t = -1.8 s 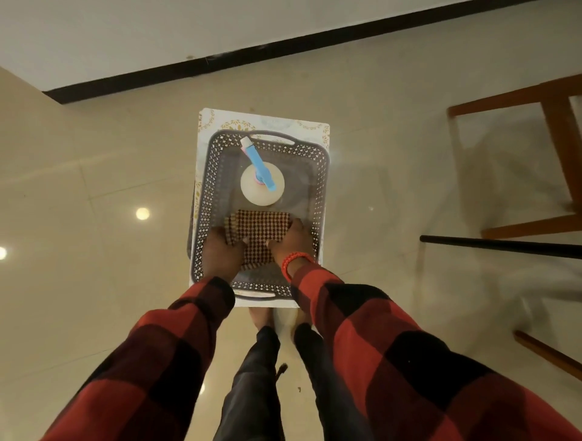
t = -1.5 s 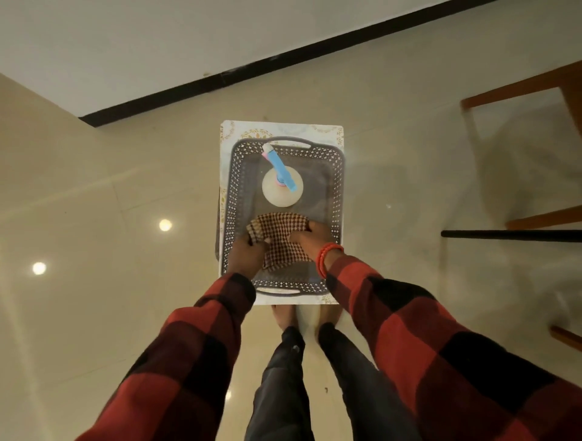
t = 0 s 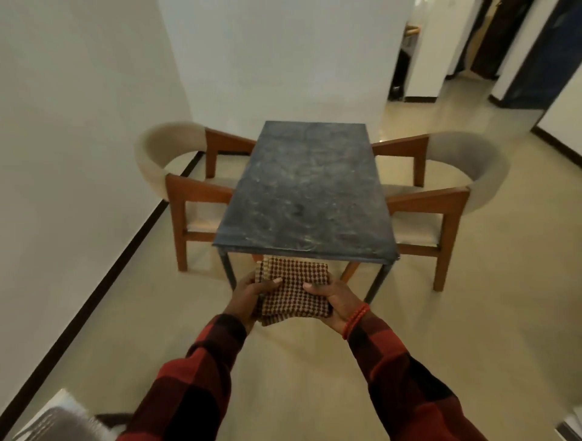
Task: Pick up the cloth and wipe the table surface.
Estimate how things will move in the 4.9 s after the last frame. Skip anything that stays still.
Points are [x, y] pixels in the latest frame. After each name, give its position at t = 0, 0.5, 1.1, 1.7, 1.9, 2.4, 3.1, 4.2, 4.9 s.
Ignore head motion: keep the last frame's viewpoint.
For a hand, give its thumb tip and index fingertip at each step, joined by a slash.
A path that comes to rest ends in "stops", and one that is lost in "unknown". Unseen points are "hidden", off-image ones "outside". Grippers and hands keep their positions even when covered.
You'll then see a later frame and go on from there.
brown checkered cloth: [292, 289] [417, 257] [434, 192] [390, 177] [373, 180] [340, 180] [267, 192] [243, 202] [227, 233]
left hand: [283, 285]/[281, 275] [406, 249]/[403, 242] [422, 189]/[419, 186] [383, 184]/[379, 182] [366, 183]/[359, 181] [339, 184]/[329, 187] [263, 223]/[258, 225] [251, 237]/[237, 238] [251, 239]/[243, 237]
right hand: [300, 291]/[298, 276] [429, 260]/[424, 251] [444, 190]/[438, 185] [399, 171]/[387, 173] [381, 172]/[372, 172] [340, 168]/[333, 178] [258, 183]/[256, 185] [239, 209]/[226, 206] [229, 243]/[214, 242]

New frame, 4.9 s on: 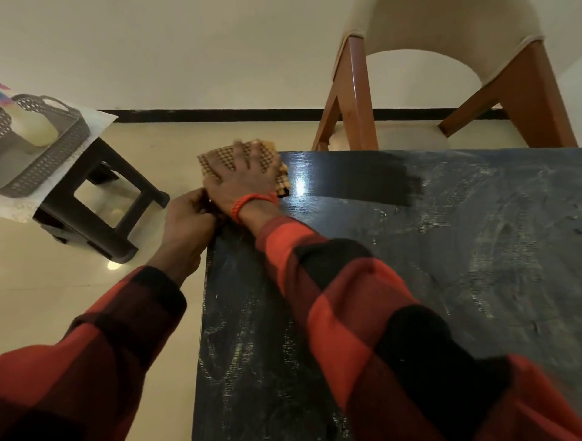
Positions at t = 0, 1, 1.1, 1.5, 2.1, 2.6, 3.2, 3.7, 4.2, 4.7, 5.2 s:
brown checkered cloth: [244, 168] [261, 234] [285, 220] [428, 209] [266, 259] [397, 237] [352, 247] [257, 359] [252, 326] [310, 342] [464, 340]
left hand: [222, 212]/[225, 194] [173, 193]/[200, 212] [187, 198]/[204, 213] [216, 203]/[233, 210] [208, 216]/[223, 228] [207, 264]/[229, 264] [192, 260]/[215, 258] [142, 307]/[188, 297] [135, 322]/[184, 312] [202, 345]/[215, 318] [213, 348]/[219, 320]
right hand: [210, 176]/[214, 152] [219, 250]/[227, 215] [246, 229]/[255, 196] [392, 203]/[403, 177] [224, 285]/[226, 244] [360, 244]/[365, 209] [311, 250]/[316, 217] [202, 390]/[209, 331] [193, 350]/[212, 293] [264, 363]/[268, 312] [418, 330]/[430, 292]

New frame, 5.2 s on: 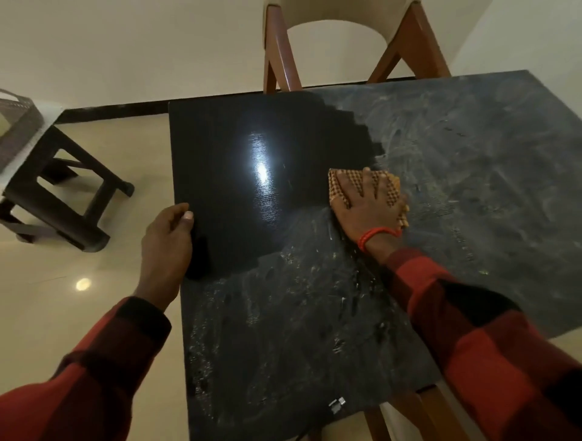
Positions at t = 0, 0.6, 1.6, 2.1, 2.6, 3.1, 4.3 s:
brown checkered cloth: [367, 197] [218, 253] [324, 226] [220, 309] [210, 213] [227, 328] [251, 374]
left hand: [185, 213]/[188, 203] [160, 229]/[164, 223] [141, 237]/[181, 236] [113, 283]/[157, 274] [117, 281]/[158, 274] [107, 348]/[153, 325] [163, 347]/[197, 341]
right hand: [336, 197]/[343, 173] [181, 290]/[179, 248] [286, 230]/[294, 199] [174, 339]/[177, 292] [168, 228]/[176, 196] [178, 359]/[188, 303] [204, 415]/[210, 354]

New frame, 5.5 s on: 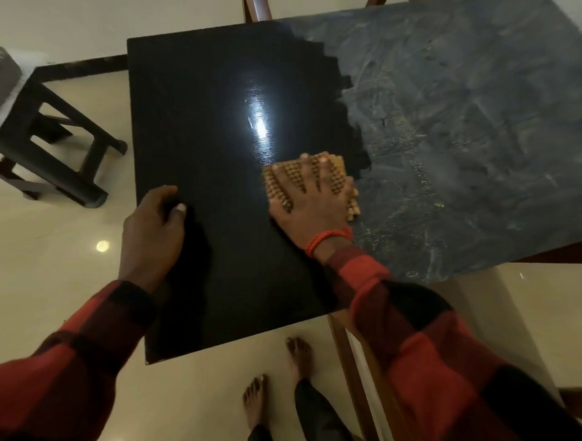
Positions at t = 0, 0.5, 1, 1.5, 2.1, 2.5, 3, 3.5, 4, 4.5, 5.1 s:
brown checkered cloth: [310, 186] [354, 236] [349, 179] [349, 246] [396, 230] [345, 130] [318, 57] [301, 24] [337, 69] [385, 154] [410, 242]
left hand: [182, 207]/[174, 184] [298, 232]/[290, 181] [300, 227]/[289, 176] [303, 228]/[289, 177] [299, 226]/[289, 172] [281, 143]/[266, 103] [270, 105]/[256, 61] [271, 107]/[246, 59] [267, 106]/[242, 70] [318, 161]/[297, 118] [348, 205]/[323, 169]
right hand: [275, 203]/[281, 169] [319, 255]/[322, 214] [313, 195]/[319, 164] [310, 267]/[315, 223] [356, 243]/[365, 207] [313, 144]/[318, 118] [288, 60]/[294, 40] [272, 30]/[278, 12] [309, 82]/[312, 58] [351, 172]/[353, 139] [360, 277]/[372, 223]

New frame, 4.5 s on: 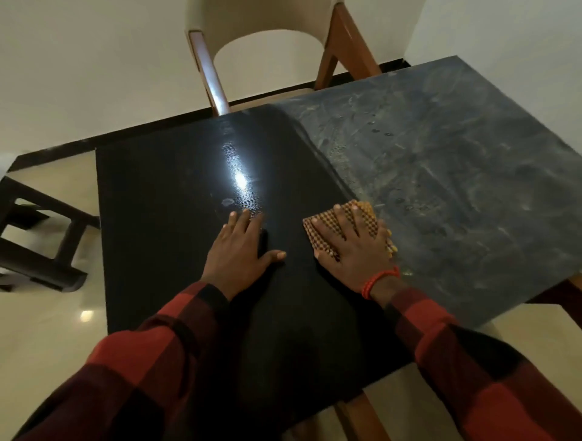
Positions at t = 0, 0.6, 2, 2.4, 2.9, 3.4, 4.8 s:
brown checkered cloth: [348, 232] [384, 325] [436, 310] [415, 255] [366, 179] [330, 133] [418, 226]
left hand: [284, 251]/[260, 210] [317, 296]/[291, 258] [357, 318]/[345, 277] [370, 249]/[362, 215] [322, 174]/[316, 151] [293, 137]/[290, 119] [295, 156]/[293, 141]
right hand: [319, 252]/[317, 220] [341, 372]/[345, 307] [387, 333]/[405, 284] [379, 267]/[385, 233] [335, 187]/[341, 163] [300, 143]/[308, 121] [385, 236]/[392, 213]

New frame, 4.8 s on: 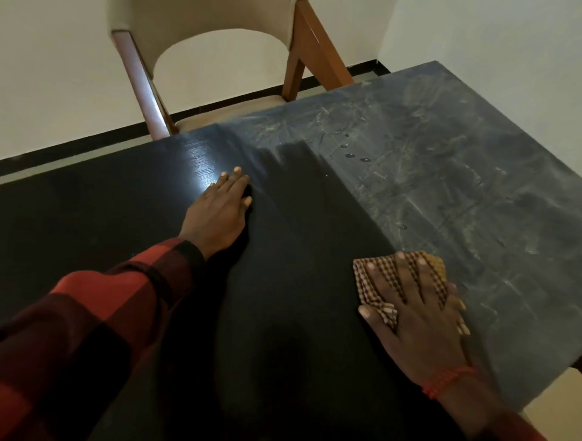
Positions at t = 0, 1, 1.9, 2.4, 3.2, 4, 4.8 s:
brown checkered cloth: [407, 291] [303, 126] [312, 110] [347, 155] [432, 366] [455, 421] hidden
left hand: [246, 197]/[245, 175] [209, 153]/[210, 134] [202, 150]/[198, 129] [225, 169]/[222, 151] [335, 313]/[328, 274] outside unknown
right hand: [367, 306]/[373, 268] [272, 130]/[282, 107] [285, 113]/[293, 95] [323, 163]/[323, 141] [383, 391]/[388, 334] [403, 434]/[416, 382] unknown

